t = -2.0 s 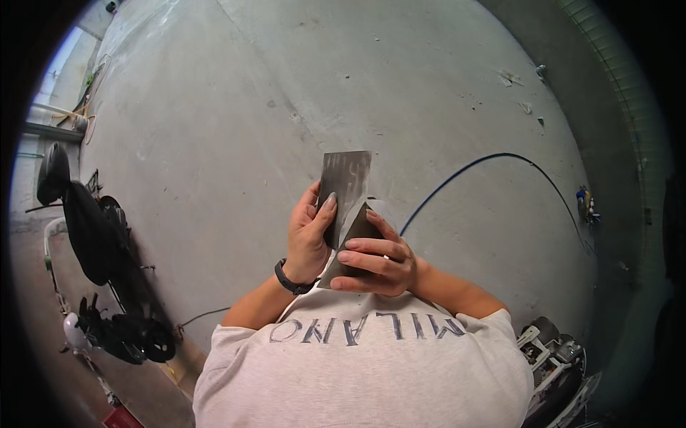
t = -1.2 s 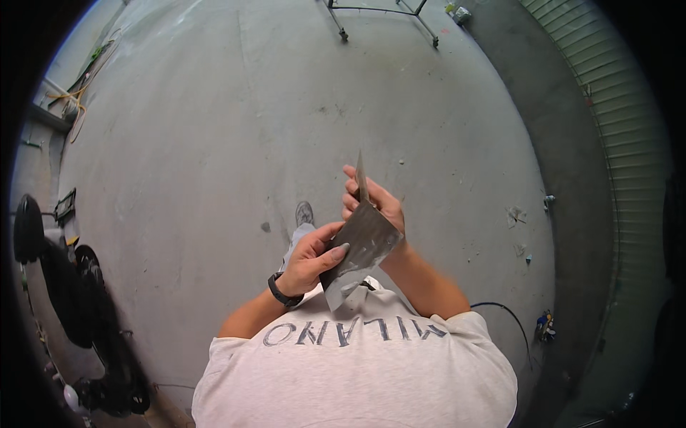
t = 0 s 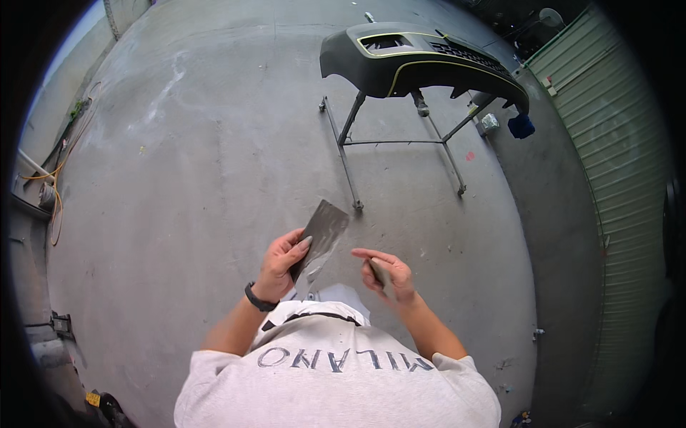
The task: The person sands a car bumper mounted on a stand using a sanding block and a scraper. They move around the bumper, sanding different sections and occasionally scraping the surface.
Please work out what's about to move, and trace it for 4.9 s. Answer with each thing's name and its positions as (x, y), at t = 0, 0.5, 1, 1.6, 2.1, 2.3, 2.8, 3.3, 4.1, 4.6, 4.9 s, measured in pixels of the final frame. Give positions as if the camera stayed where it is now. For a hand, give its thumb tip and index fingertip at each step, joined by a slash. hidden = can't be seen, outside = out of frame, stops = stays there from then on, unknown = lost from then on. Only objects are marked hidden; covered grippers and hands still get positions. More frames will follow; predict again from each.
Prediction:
dark steel scraper blade: (318, 244) (311, 103) (283, 64) (294, 79) (287, 94) (294, 87) (323, 70) (330, 63) (333, 71) stops
filler-stained metal spreader: (382, 278) (342, 114) (304, 70) (295, 84) (276, 97) (277, 93) (302, 87) (310, 72) (341, 94) stops
left hand: (305, 242)/(318, 232) (259, 121)/(268, 124) (229, 95)/(238, 90) (328, 85)/(348, 80) (318, 91)/(337, 89) (307, 80)/(303, 92) (322, 64)/(326, 72) (324, 57)/(334, 60) (329, 73)/(329, 75) stops
right hand: (374, 260)/(350, 250) (337, 97)/(329, 108) (309, 63)/(298, 69) (311, 83)/(298, 86) (296, 101)/(284, 101) (296, 96)/(285, 97) (308, 83)/(310, 93) (300, 65)/(306, 64) (335, 86)/(341, 84) stops

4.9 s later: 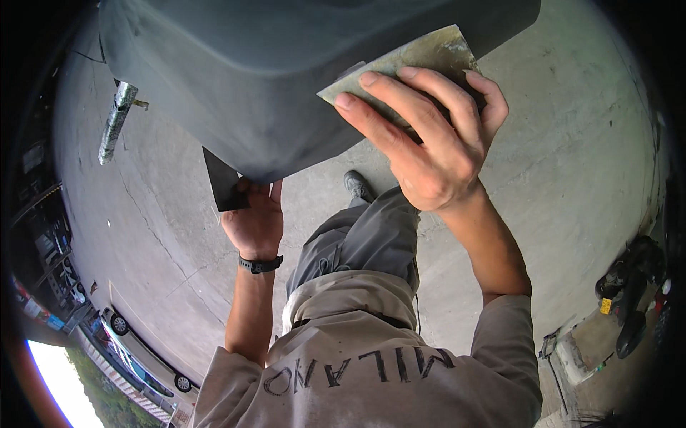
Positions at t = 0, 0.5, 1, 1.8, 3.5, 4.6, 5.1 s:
filler-stained metal spreader: (405, 82) (417, 76) (433, 87) (435, 74) (416, 173) (373, 181) (350, 100)
left hand: (228, 189)/(239, 183) (226, 192)/(238, 184) (222, 193)/(237, 185) (219, 196)/(235, 180) (232, 200)/(248, 200) (234, 190)/(251, 195) (233, 190)/(253, 194)
right hand: (360, 123)/(352, 110) (368, 124)/(355, 91) (377, 130)/(363, 96) (378, 114)/(361, 87) (399, 173)/(372, 151) (363, 196)/(300, 144) (321, 126)/(294, 81)

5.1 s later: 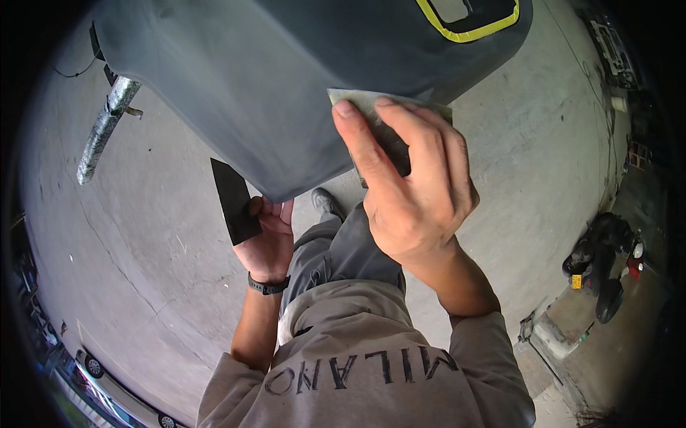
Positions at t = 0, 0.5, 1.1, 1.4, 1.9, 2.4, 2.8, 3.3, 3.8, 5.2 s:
dark steel scraper blade: (235, 203) (235, 205) (231, 207) (227, 212) (219, 224) (215, 230) stops
filler-stained metal spreader: (388, 128) (401, 129) (440, 183) (475, 165) (491, 90) (481, 76) (472, 59) (478, 56) (492, 59) (480, 57)
left hand: (233, 207)/(254, 209) (232, 210)/(252, 205) (228, 208)/(249, 203) (225, 213)/(244, 200) (222, 223)/(235, 205) (220, 230)/(227, 206) (218, 229)/(228, 213) (221, 229)/(228, 205) (218, 229)/(228, 213) (218, 230)/(225, 205)
right hand: (360, 145)/(354, 111) (395, 149)/(363, 101) (414, 198)/(417, 176) (470, 182)/(469, 170) (499, 94)/(504, 86) (454, 106)/(459, 91) (437, 88)/(448, 69) (446, 86)/(455, 66) (465, 87)/(471, 65) (450, 77)/(458, 62)

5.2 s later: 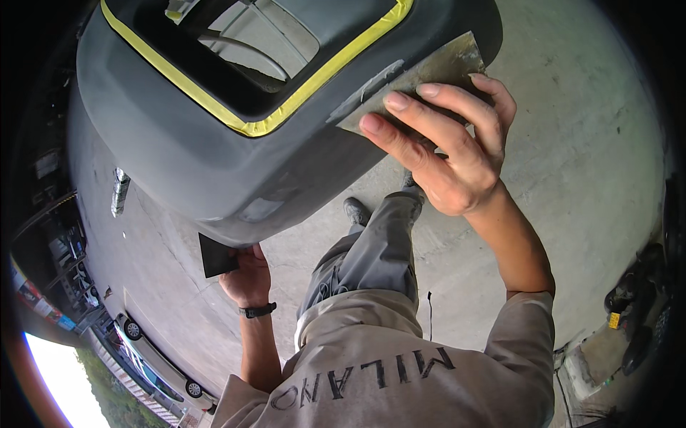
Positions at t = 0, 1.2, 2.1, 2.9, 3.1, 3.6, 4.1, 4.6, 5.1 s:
filler-stained metal spreader: (420, 93) (420, 97) (442, 110) (467, 84) (454, 67) (464, 80) (459, 81) (463, 80) (436, 70)
right hand: (374, 135)/(370, 119) (372, 137)/(365, 128) (404, 145)/(397, 131) (430, 124)/(421, 108) (417, 111)/(408, 94) (416, 105)/(410, 96) (422, 120)/(418, 99) (417, 118)/(413, 98) (402, 108)/(401, 92)

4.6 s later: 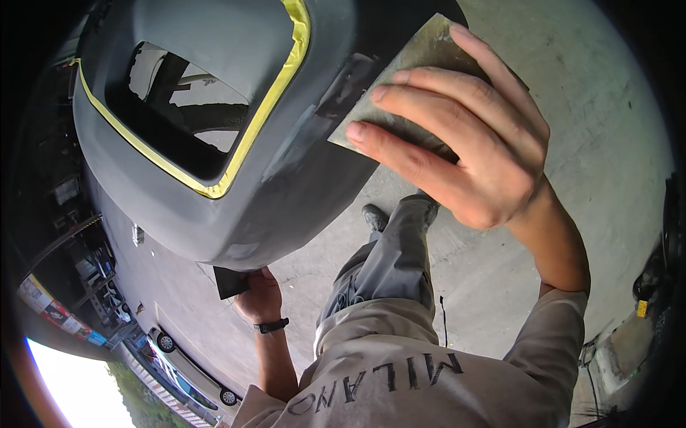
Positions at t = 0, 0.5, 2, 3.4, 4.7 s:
filler-stained metal spreader: (416, 94) (393, 85) (435, 86) (400, 47) (407, 99)
right hand: (374, 145)/(357, 131) (366, 132)/(353, 121) (404, 135)/(387, 123) (381, 95)/(351, 79) (444, 114)/(381, 82)

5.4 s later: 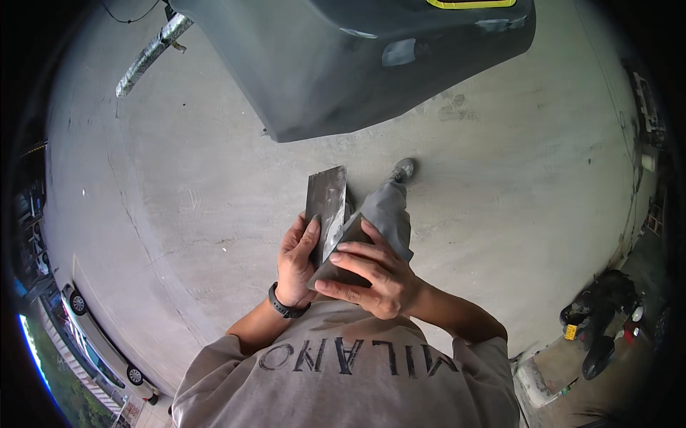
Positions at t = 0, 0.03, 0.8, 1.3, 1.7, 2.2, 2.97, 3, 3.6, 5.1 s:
dark steel scraper blade: (326, 212) (324, 217) (353, 268) (354, 283) (265, 230) (247, 198) (206, 139) (206, 137) (202, 139) (187, 136)
filler-stained metal spreader: (348, 257) (350, 255) (404, 301) (407, 287) (299, 277) (293, 279) (324, 159) (324, 161) (307, 141) (328, 134)
left hand: (308, 226)/(321, 214) (308, 229)/(321, 215) (345, 282)/(332, 259) (334, 289)/(347, 263) (251, 233)/(274, 214) (223, 213)/(236, 178) (213, 130)/(203, 134) (214, 129)/(202, 131) (204, 138)/(279, 99) (198, 120)/(213, 111)
right hand: (342, 292)/(320, 280) (347, 288)/(325, 275) (399, 317)/(387, 312) (399, 302)/(392, 295) (309, 271)/(338, 228) (260, 297)/(257, 284) (318, 164)/(333, 149) (319, 165)/(334, 150) (299, 154)/(315, 136) (314, 154)/(332, 137)

